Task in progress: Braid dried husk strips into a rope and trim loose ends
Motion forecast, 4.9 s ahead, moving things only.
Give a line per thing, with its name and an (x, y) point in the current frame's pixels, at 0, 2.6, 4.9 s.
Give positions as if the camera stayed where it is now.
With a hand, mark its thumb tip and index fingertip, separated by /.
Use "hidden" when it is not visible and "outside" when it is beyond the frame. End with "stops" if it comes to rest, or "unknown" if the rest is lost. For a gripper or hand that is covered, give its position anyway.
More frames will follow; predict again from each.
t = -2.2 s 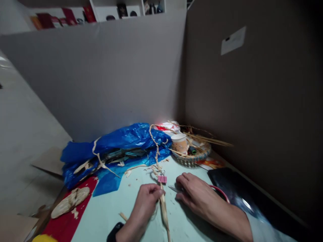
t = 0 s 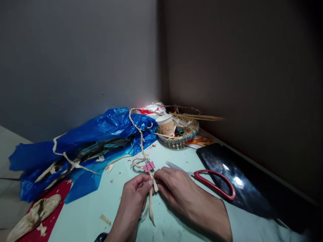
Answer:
red-handled scissors: (201, 176) (169, 187) (196, 175)
bundle of dried husk strips: (199, 117) (199, 117) (199, 149)
right hand: (159, 182)/(157, 188) (176, 192)/(171, 190) (180, 135)/(187, 141)

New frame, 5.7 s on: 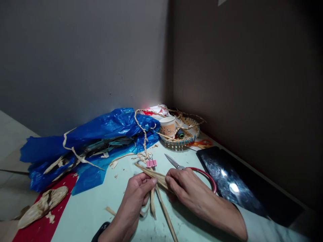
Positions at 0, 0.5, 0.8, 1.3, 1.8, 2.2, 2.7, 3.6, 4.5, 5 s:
bundle of dried husk strips: (164, 180) (175, 165) (181, 178) (180, 184) (171, 189) (169, 187) (169, 188) (169, 202) (195, 154) (206, 134)
single dried husk strip: hidden hidden hidden hidden hidden hidden hidden hidden (145, 172) (164, 197)
left hand: (159, 176)/(159, 179) (161, 180)/(159, 179) (160, 192)/(154, 182) (153, 204)/(155, 206) (171, 183)/(169, 187) (170, 182)/(168, 176) (173, 182)/(169, 182) (173, 187)/(167, 188) (145, 172)/(144, 181) (157, 204)/(158, 231)
right hand: (169, 177)/(172, 190) (173, 162)/(175, 168) (172, 166)/(177, 173) (169, 176)/(173, 179) (167, 185)/(172, 191) (166, 183)/(169, 190) (169, 182)/(170, 191) (173, 198)/(177, 202) (196, 152)/(190, 131) (180, 167)/(181, 174)

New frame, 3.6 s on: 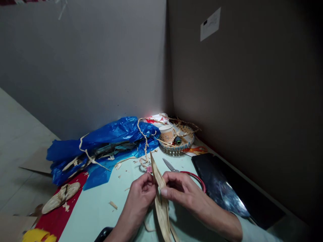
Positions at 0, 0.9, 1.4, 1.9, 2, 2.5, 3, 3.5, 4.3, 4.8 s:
bundle of dried husk strips: (161, 198) (186, 159) (198, 141) stops
single dried husk strip: hidden (142, 171) (156, 192) (175, 192) (171, 196) (157, 178) (159, 177) (164, 206) (166, 213) (139, 213)
left hand: (164, 184)/(159, 185) (142, 171)/(141, 178) (150, 197)/(150, 220) (156, 209)/(159, 219) (144, 179)/(145, 187) (150, 180)/(149, 185) (155, 175)/(151, 181) (155, 179)/(154, 182) (156, 181)/(155, 181) (153, 176)/(151, 185)
right hand: (161, 190)/(164, 194) (182, 155)/(179, 137) (170, 168)/(172, 174) (170, 163)/(174, 171) (171, 157)/(173, 165) (160, 181)/(162, 189) (159, 180)/(162, 187) (155, 180)/(155, 186) (153, 180)/(156, 183) (155, 180)/(159, 185)

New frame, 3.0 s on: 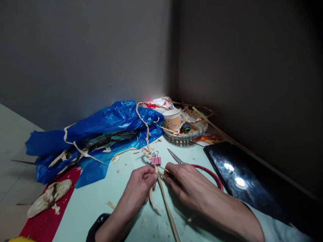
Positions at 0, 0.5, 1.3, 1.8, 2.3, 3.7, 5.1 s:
single dried husk strip: (167, 173) (177, 212) (179, 220) (144, 219) (145, 221) hidden hidden
left hand: (161, 171)/(157, 177) (162, 176)/(161, 180) (164, 178)/(162, 178) (159, 173)/(157, 184) (160, 176)/(156, 185) (155, 176)/(152, 186) (154, 194)/(162, 194)
right hand: (167, 177)/(171, 185) (162, 179)/(163, 185) (160, 178)/(163, 180) (161, 176)/(166, 182) (162, 179)/(164, 188) (159, 174)/(161, 183) (159, 177)/(158, 181)

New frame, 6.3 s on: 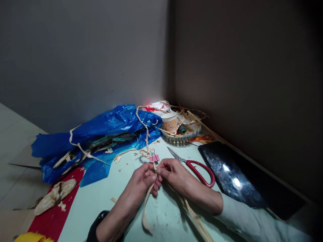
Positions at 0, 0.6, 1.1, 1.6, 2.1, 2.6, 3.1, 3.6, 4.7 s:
left hand: (163, 174)/(159, 173) (159, 171)/(156, 179) (159, 171)/(157, 178) (158, 172)/(155, 175) (158, 176)/(157, 178) (158, 183)/(161, 190) (165, 199)/(171, 200) (164, 176)/(164, 181) (162, 177)/(160, 190)
right hand: (157, 169)/(158, 178) (163, 172)/(166, 183) (166, 205)/(153, 192) (157, 176)/(157, 181) (159, 174)/(160, 188) (162, 176)/(162, 187) (162, 177)/(162, 191) (162, 176)/(159, 189) (165, 204)/(157, 193)

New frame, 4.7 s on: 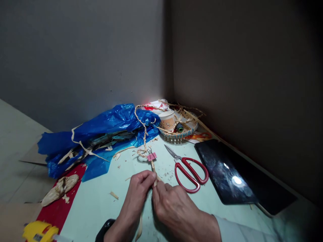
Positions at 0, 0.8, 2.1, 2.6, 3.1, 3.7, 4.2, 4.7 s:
bundle of dried husk strips: (206, 128) (206, 128) (206, 128) (206, 128) (206, 128) (206, 128) (200, 121) (197, 121)
left hand: (157, 173)/(155, 185) (155, 178)/(160, 183) (154, 174)/(155, 171) (161, 173)/(164, 175) (157, 172)/(157, 176) (158, 172)/(159, 178) (157, 171)/(159, 179) (159, 171)/(156, 182)
right hand: (160, 198)/(153, 188) (155, 174)/(162, 186) (156, 173)/(160, 190) (160, 176)/(160, 189) (163, 179)/(164, 186) (173, 173)/(175, 190) (199, 125)/(199, 124) (191, 119)/(191, 127)

